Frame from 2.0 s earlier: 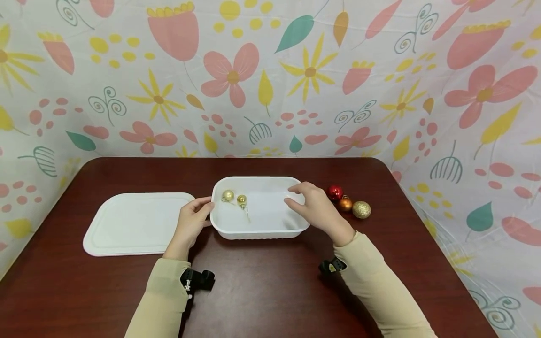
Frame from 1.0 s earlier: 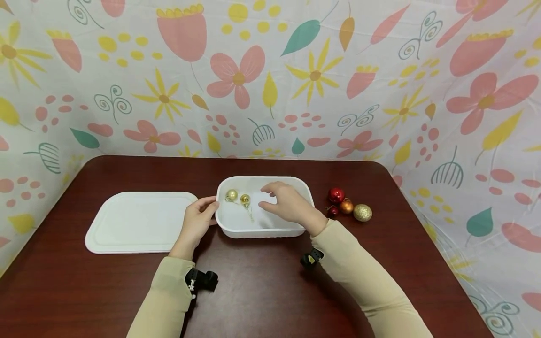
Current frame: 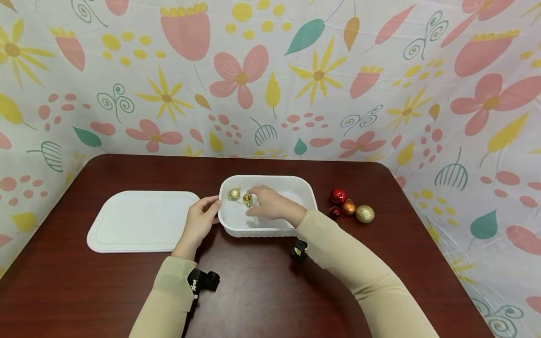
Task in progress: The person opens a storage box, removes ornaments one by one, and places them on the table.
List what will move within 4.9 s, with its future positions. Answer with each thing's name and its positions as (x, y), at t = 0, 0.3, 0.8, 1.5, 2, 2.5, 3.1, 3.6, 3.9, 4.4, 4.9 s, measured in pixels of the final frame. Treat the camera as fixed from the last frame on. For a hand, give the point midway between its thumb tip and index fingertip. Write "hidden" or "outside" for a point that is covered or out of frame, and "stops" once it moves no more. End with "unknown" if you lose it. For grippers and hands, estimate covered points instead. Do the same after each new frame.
small shiny gold ball ornament: (247, 198) (247, 198) (249, 201) (256, 204) (263, 201) (270, 200) (280, 199) (290, 199) (297, 200) (307, 199) (319, 202)
right hand: (256, 202) (252, 202) (254, 208) (262, 206) (268, 202) (275, 201) (285, 199) (296, 199) (304, 201) (314, 200) (327, 202)

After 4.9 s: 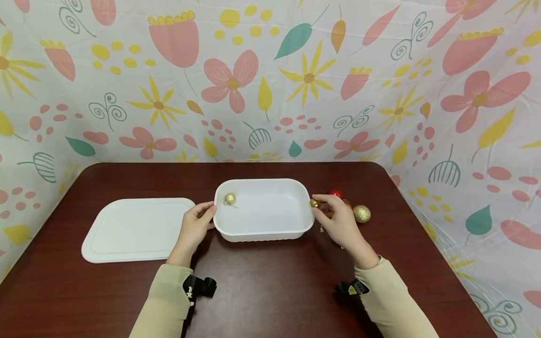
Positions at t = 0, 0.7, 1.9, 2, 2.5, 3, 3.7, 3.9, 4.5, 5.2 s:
small shiny gold ball ornament: (314, 203) (330, 209) (341, 219) (341, 221) (343, 221) stops
right hand: (322, 203) (338, 208) (351, 219) (351, 219) (353, 219) (354, 213) (342, 208) (339, 208) (329, 204) (308, 199)

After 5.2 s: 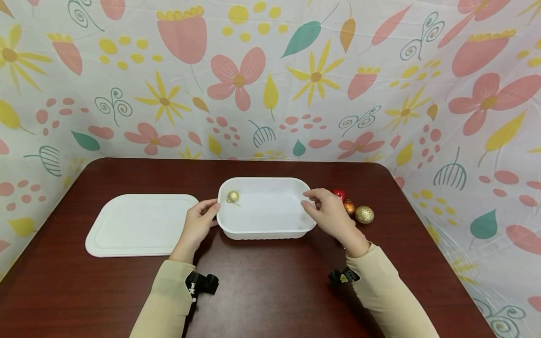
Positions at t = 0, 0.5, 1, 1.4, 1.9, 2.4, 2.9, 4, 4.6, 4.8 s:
small pale gold ball ornament: (233, 196) (233, 196) (233, 196) (233, 196) (233, 196) (233, 196) (231, 199) (228, 208) (236, 210) (242, 209)
right hand: (312, 199) (294, 198) (277, 197) (264, 196) (250, 200) (241, 203) (239, 204) (238, 209) (246, 212) (253, 210)

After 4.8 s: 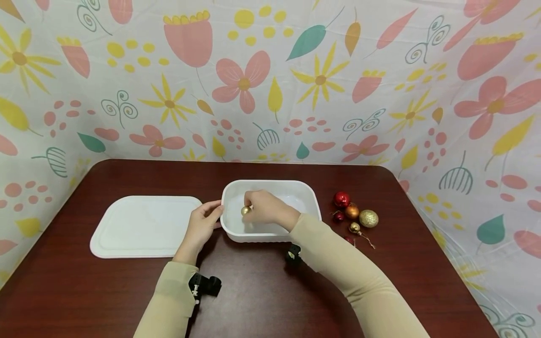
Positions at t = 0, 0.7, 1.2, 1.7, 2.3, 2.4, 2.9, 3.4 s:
small pale gold ball ornament: (245, 211) (265, 207) (283, 206) (304, 209) (325, 209) (328, 209) (346, 209) hidden
right hand: (256, 213) (274, 209) (288, 208) (307, 211) (328, 210) (330, 210) (351, 207) unknown

